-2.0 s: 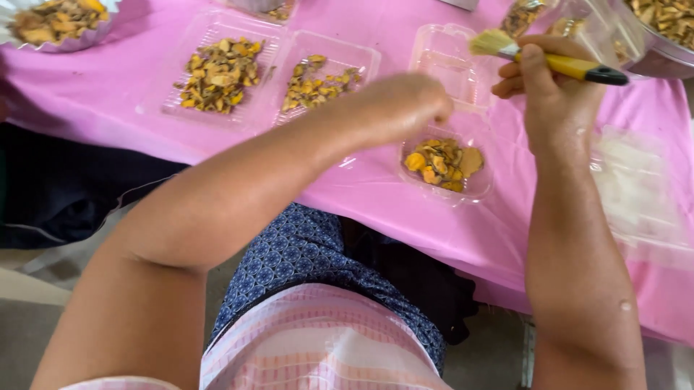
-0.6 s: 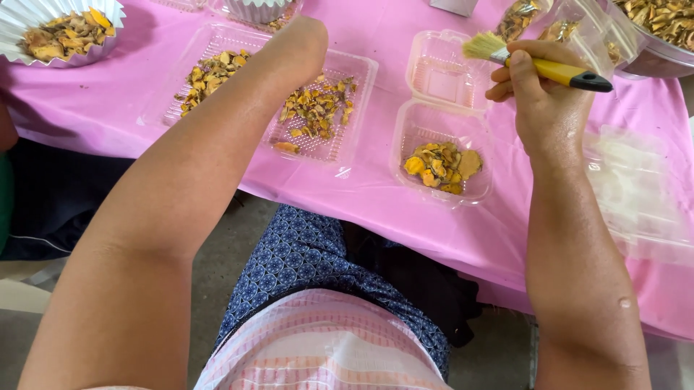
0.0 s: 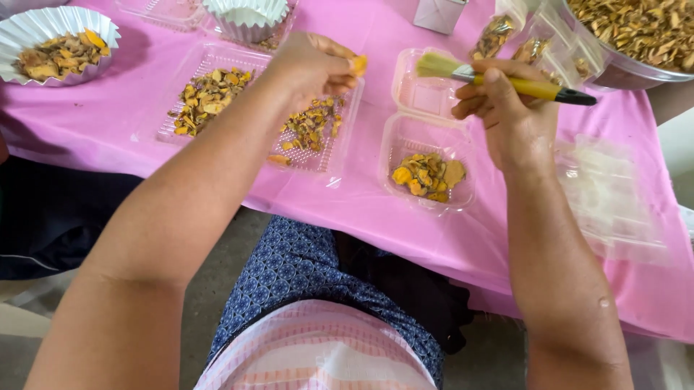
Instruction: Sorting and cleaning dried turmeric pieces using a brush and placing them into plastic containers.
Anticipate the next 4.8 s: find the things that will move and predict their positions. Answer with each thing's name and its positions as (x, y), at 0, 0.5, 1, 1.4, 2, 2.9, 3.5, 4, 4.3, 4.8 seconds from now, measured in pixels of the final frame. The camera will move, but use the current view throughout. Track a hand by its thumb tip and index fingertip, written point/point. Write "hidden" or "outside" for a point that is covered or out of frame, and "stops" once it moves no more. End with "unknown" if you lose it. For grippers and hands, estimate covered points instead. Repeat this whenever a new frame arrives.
yellow-handled paintbrush: (505, 82) (484, 88) (475, 90) (484, 77) (522, 76) (520, 80) (515, 83) (495, 89) (474, 98) (503, 85)
orange dried turmeric slice: (358, 65) (381, 73) (406, 82) (427, 89) hidden hidden hidden hidden hidden hidden
yellow dried turmeric slice: hidden hidden hidden hidden hidden hidden hidden (331, 87) (361, 84) (405, 79)
left hand: (357, 67)/(356, 63) (398, 84)/(399, 74) (433, 111)/(444, 103) (417, 95)/(423, 97) (421, 143)/(426, 155) (274, 102)/(286, 121) (269, 112)/(288, 123) (331, 87)/(332, 68) (391, 89)/(387, 69) (401, 83)/(397, 55)
right hand: (486, 73)/(477, 66) (468, 81)/(457, 76) (446, 103)/(456, 78) (464, 81)/(472, 63) (504, 63)/(495, 64) (502, 66)/(493, 66) (498, 67)/(490, 70) (471, 77)/(462, 76) (459, 89)/(445, 84) (479, 74)/(470, 80)

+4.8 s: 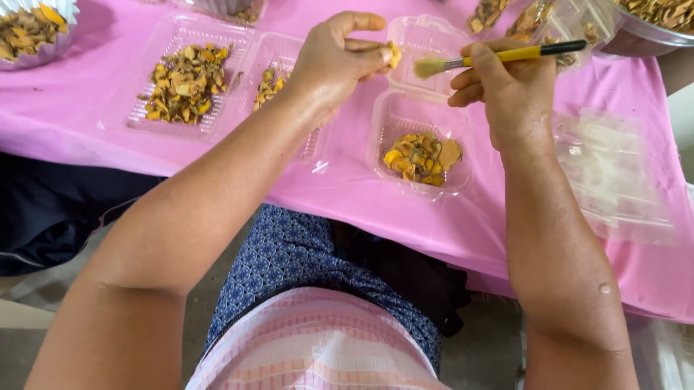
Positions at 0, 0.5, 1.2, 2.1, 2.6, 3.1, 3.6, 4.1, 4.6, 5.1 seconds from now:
yellow-handled paintbrush: (500, 56) (525, 46) (520, 46) (510, 51) (508, 52) (481, 62) (486, 69) (505, 53) (492, 62) (508, 52)
small brownish turmeric piece: hidden hidden hidden hidden hidden (359, 53) (378, 53) (397, 53) hidden hidden
left hand: (388, 59)/(383, 27) (421, 117)/(413, 127) (284, 87)/(307, 91) (286, 105)/(289, 105) (262, 87)/(286, 92) (356, 57)/(355, 30) (386, 64)/(385, 32) (392, 59)/(385, 34) (406, 62)/(386, 27) (430, 132)/(416, 132)
right hand: (473, 44)/(464, 52) (501, 31)/(488, 35) (495, 30)/(488, 34) (485, 36)/(476, 40) (484, 36)/(478, 40) (463, 54)/(446, 50) (461, 60)/(445, 56) (484, 40)/(472, 40) (467, 54)/(454, 53) (489, 40)/(478, 39)

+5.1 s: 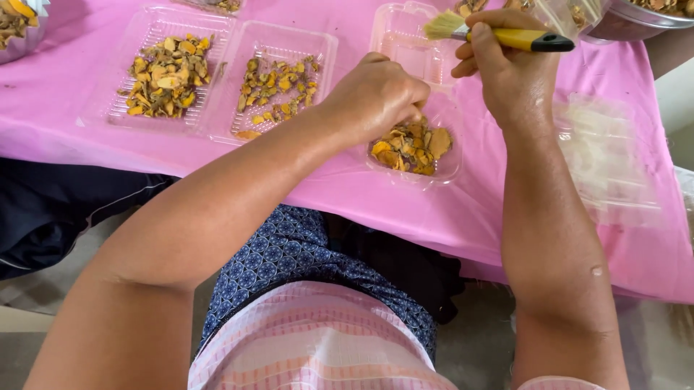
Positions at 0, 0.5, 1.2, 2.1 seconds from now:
yellow-handled paintbrush: (499, 36) (500, 36) (492, 38) (476, 47)
left hand: (421, 121)/(406, 121) (344, 57)/(308, 59) (256, 78)/(273, 81) (313, 53)/(317, 51)
right hand: (479, 24)/(468, 23) (479, 22)/(470, 22) (474, 26)/(463, 26) (448, 37)/(438, 35)

